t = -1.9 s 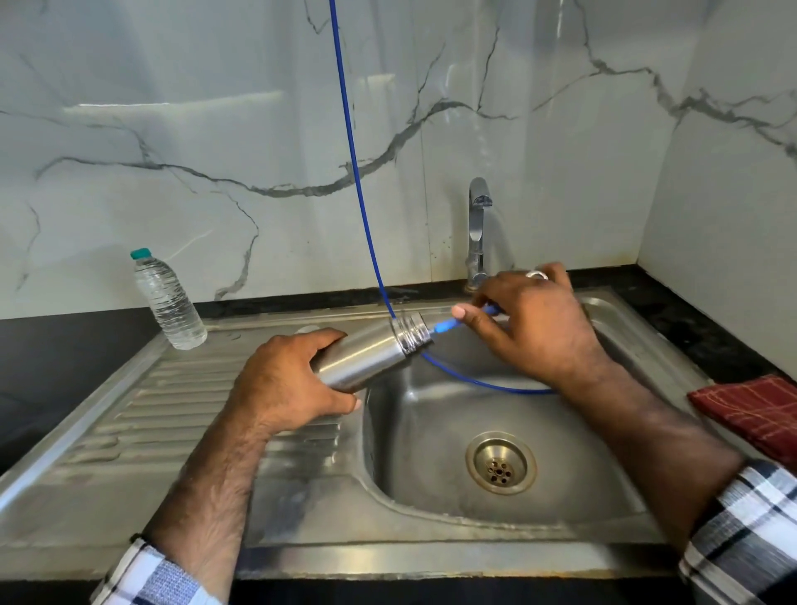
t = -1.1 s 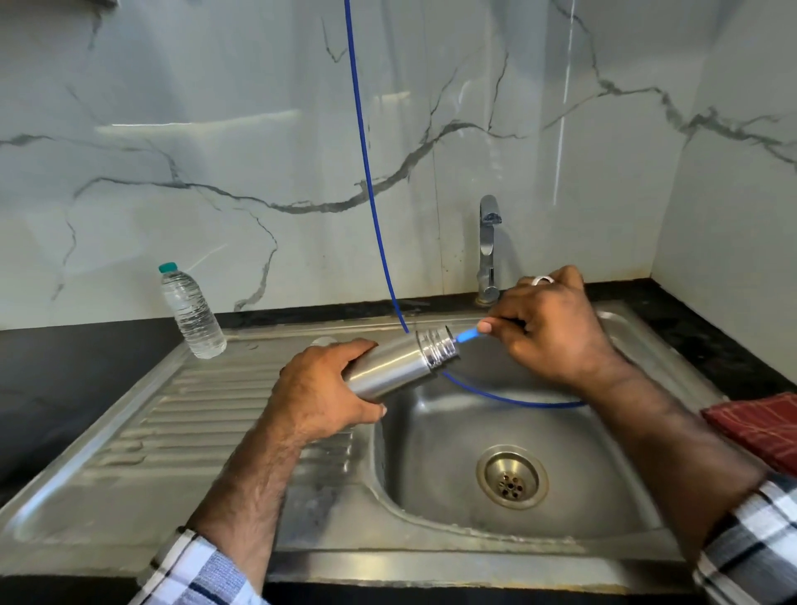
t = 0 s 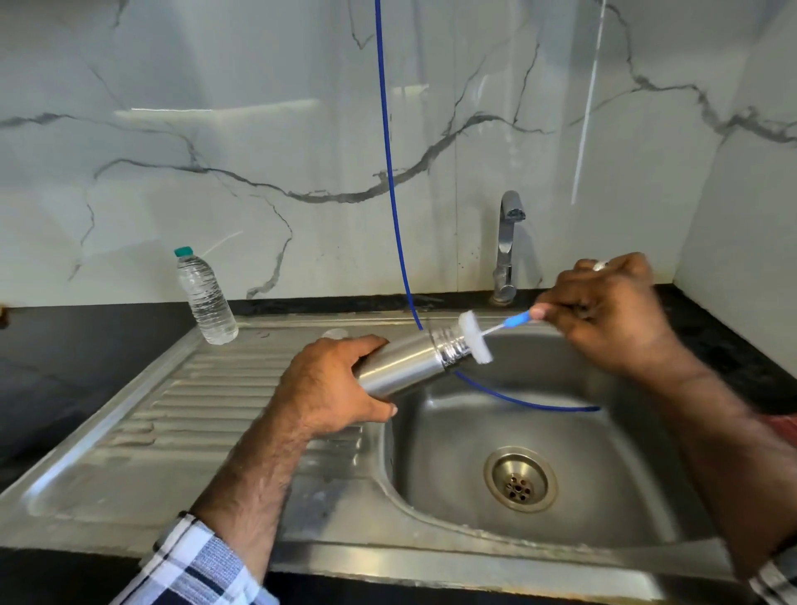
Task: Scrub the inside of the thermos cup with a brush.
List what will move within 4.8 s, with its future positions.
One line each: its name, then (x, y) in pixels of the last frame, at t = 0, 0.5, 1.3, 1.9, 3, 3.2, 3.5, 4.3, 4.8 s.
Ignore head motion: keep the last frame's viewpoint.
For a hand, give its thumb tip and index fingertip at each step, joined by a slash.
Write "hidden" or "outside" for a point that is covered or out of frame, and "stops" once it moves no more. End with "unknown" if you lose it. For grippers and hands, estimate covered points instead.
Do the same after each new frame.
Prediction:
stainless steel thermos: (392, 367) (386, 361) (400, 363) (407, 358) (409, 359) (384, 359) (405, 362) (379, 362) (382, 360)
blue and white bottle brush: (491, 331) (507, 320) (490, 331) (502, 326) (505, 332) (521, 320) (501, 332) (522, 321) (509, 324)
left hand: (401, 415)/(390, 338) (390, 407)/(381, 339) (408, 413)/(395, 335) (411, 404)/(398, 326) (413, 408)/(400, 331) (392, 403)/(378, 330) (415, 409)/(402, 331) (391, 404)/(376, 330) (393, 403)/(380, 327)
right hand: (528, 308)/(529, 314) (565, 290)/(560, 298) (509, 316)/(508, 318) (524, 310)/(522, 310) (529, 316)/(527, 321) (584, 291)/(579, 300) (521, 319)/(520, 323) (580, 292)/(577, 301) (563, 296)/(562, 305)

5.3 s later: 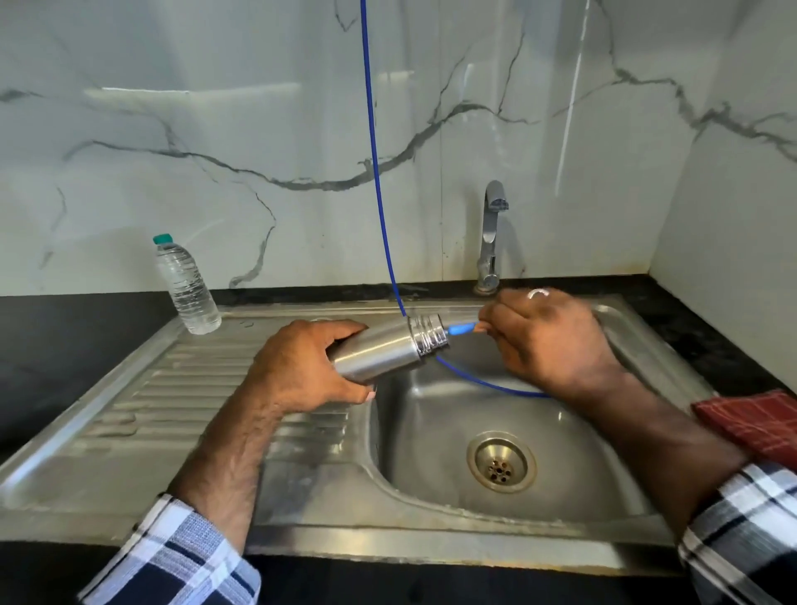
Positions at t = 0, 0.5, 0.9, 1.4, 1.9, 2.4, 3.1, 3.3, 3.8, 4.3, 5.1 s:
stainless steel thermos: (369, 352) (373, 334) (360, 335) (356, 336) (348, 335) (340, 331) (343, 333) (345, 335) (338, 336) (328, 333) (318, 316)
blue and white bottle brush: (457, 329) (466, 326) (455, 343) (474, 334) (497, 330) (498, 314) (505, 317) (512, 324) (501, 311) (489, 330) (491, 269)
left hand: (374, 400)/(369, 327) (368, 369)/(374, 303) (349, 364)/(359, 302) (352, 366)/(354, 298) (343, 366)/(344, 298) (342, 366)/(334, 297) (343, 370)/(339, 300) (343, 369)/(342, 301) (337, 371)/(337, 302) (325, 368)/(325, 298) (322, 356)/(310, 285)
right hand: (487, 318)/(494, 320) (490, 327)/(499, 326) (490, 334)/(513, 359) (503, 322)/(525, 348) (522, 307)/(547, 339) (528, 302)/(547, 320) (524, 309)/(525, 310) (523, 314)/(543, 334) (543, 302)/(541, 301) (525, 334)/(535, 347) (538, 265)/(533, 253)

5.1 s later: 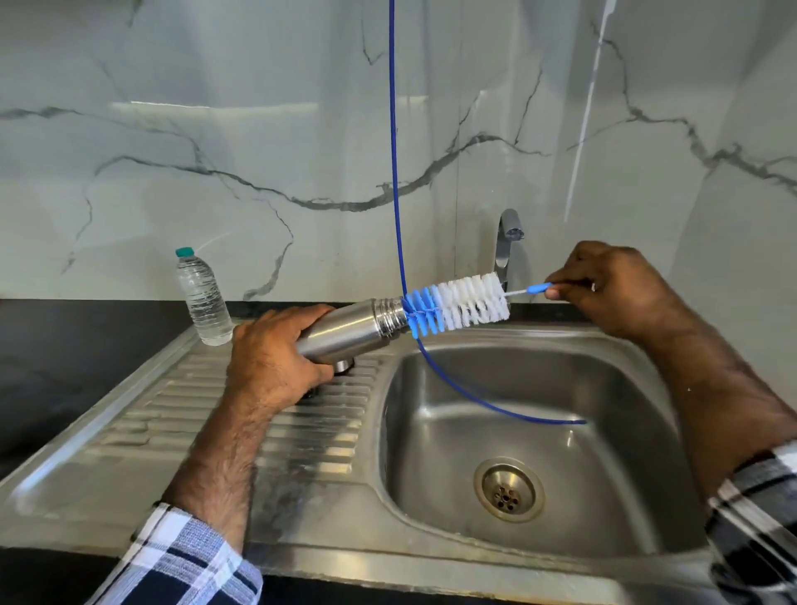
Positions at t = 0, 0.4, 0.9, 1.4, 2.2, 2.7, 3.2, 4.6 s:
stainless steel thermos: (334, 336) (331, 340) (321, 326) (318, 320) (314, 319) (319, 319) (291, 302) (247, 297)
blue and white bottle brush: (506, 296) (503, 298) (491, 276) (495, 252) (498, 272) (519, 245) (502, 325) (326, 289)
left hand: (336, 375)/(328, 304) (329, 376)/(325, 306) (327, 360)/(310, 297) (325, 362)/(305, 294) (324, 357)/(302, 291) (328, 364)/(311, 291) (311, 341)/(275, 285) (284, 310)/(246, 291)
right hand: (552, 294)/(547, 282) (564, 279)/(561, 275) (553, 264)/(550, 256) (549, 235)/(545, 226) (554, 264)/(552, 261) (572, 229)/(570, 223) (565, 314)/(562, 319) (357, 295)/(357, 286)

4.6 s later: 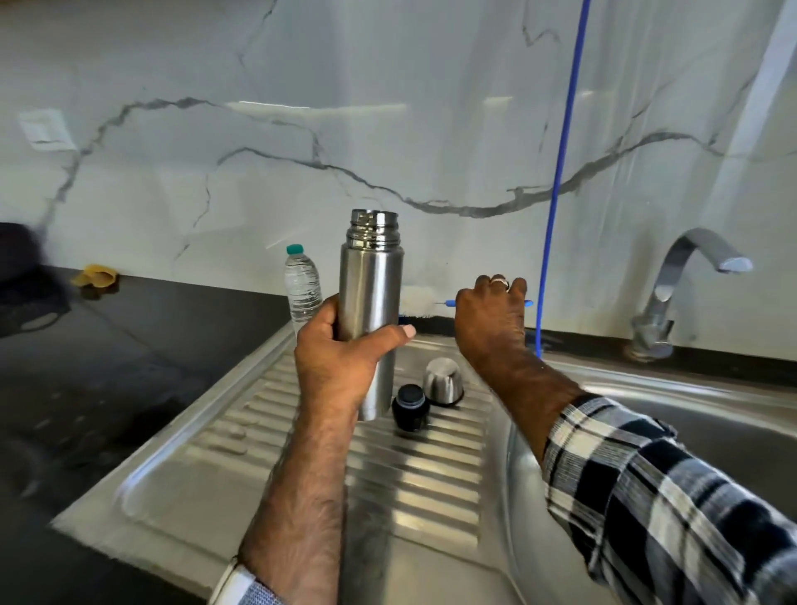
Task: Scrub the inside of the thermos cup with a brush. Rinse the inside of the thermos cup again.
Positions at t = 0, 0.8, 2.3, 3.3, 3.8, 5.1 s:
stainless steel thermos: (370, 312) (392, 312) (694, 580) (712, 498) (705, 481) (654, 466)
chrome faucet handle: (660, 342) (660, 342) (660, 342) (660, 342) (665, 340) (679, 353)
left hand: (410, 332)/(368, 304) (432, 336)/(392, 304) (606, 417)/(582, 404) (599, 392)/(588, 392) (688, 326)/(678, 316) (595, 369)/(597, 376)
right hand: (474, 317)/(474, 306) (473, 279)/(468, 275) (642, 578)/(655, 546) (670, 444)/(687, 415) (663, 426)/(684, 398) (633, 427)/(664, 394)

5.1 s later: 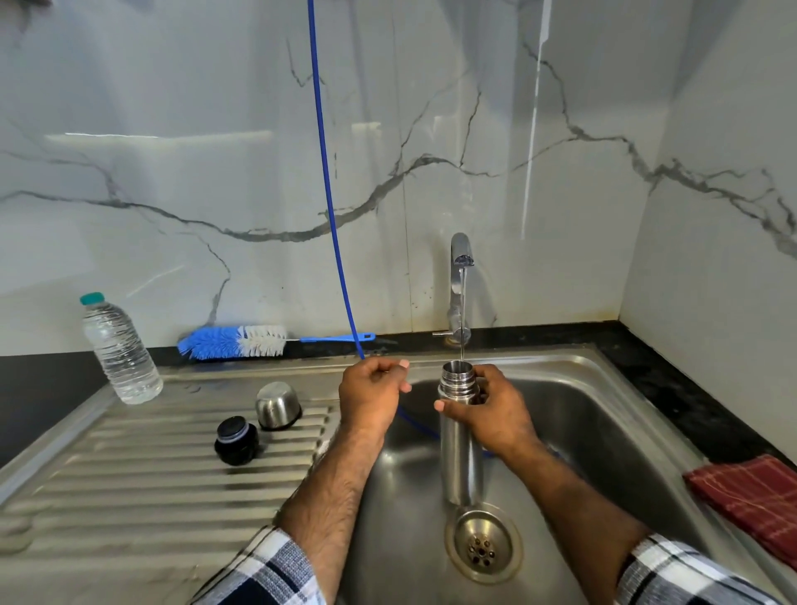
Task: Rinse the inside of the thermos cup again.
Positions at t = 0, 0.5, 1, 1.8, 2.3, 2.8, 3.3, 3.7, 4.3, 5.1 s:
stainless steel thermos: (460, 434) (460, 432) (463, 405) (461, 428) (467, 431) (461, 392) (474, 467) (490, 436) (455, 421) (449, 417)
left hand: (403, 362)/(404, 368) (406, 365)/(406, 372) (408, 363)/(408, 371) (400, 363)/(401, 372) (396, 360)/(398, 368) (394, 362)/(397, 369) (404, 365)/(406, 372) (412, 372)/(412, 378) (439, 388)/(430, 409) (456, 454)/(457, 443)
right hand: (438, 406)/(463, 371) (439, 400)/(467, 366) (448, 370)/(475, 339) (430, 388)/(444, 365) (433, 395)/(448, 371) (440, 364)/(457, 339) (458, 403)/(469, 416) (478, 429)/(480, 470) (460, 363)/(463, 346) (461, 337)/(459, 338)

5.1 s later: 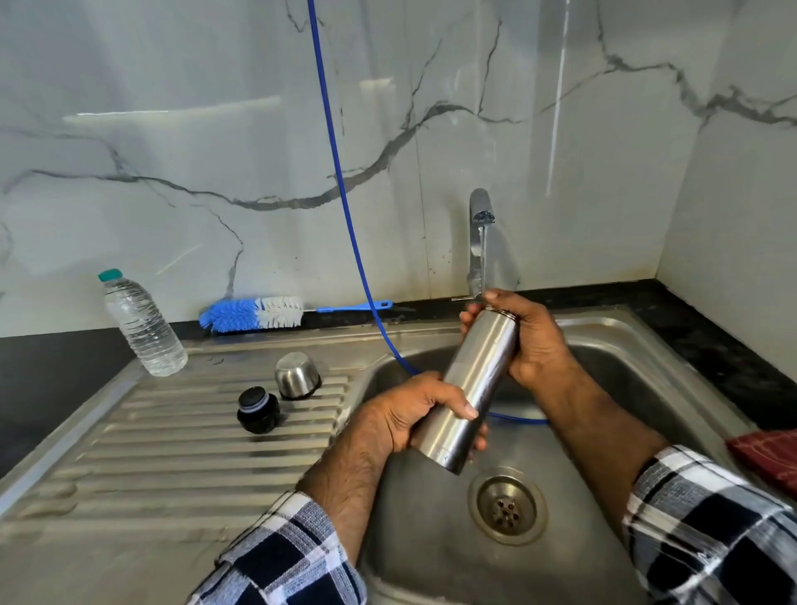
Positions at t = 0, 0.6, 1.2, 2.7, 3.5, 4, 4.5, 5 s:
stainless steel thermos: (471, 384) (475, 380) (498, 355) (493, 368) (496, 330) (493, 339) (502, 328) (504, 328)
left hand: (478, 421)/(479, 410) (493, 410)/(486, 411) (489, 411)/(469, 387) (484, 425)/(450, 384) (502, 405)/(469, 368) (506, 395)/(478, 379) (516, 384)/(506, 384) (508, 395)/(502, 385)
right hand: (481, 301)/(480, 302) (487, 296)/(483, 305) (523, 280)/(522, 287) (506, 314)/(522, 320) (468, 303)/(517, 303) (466, 303)/(499, 302) (497, 270)/(483, 273) (514, 268)/(487, 268)

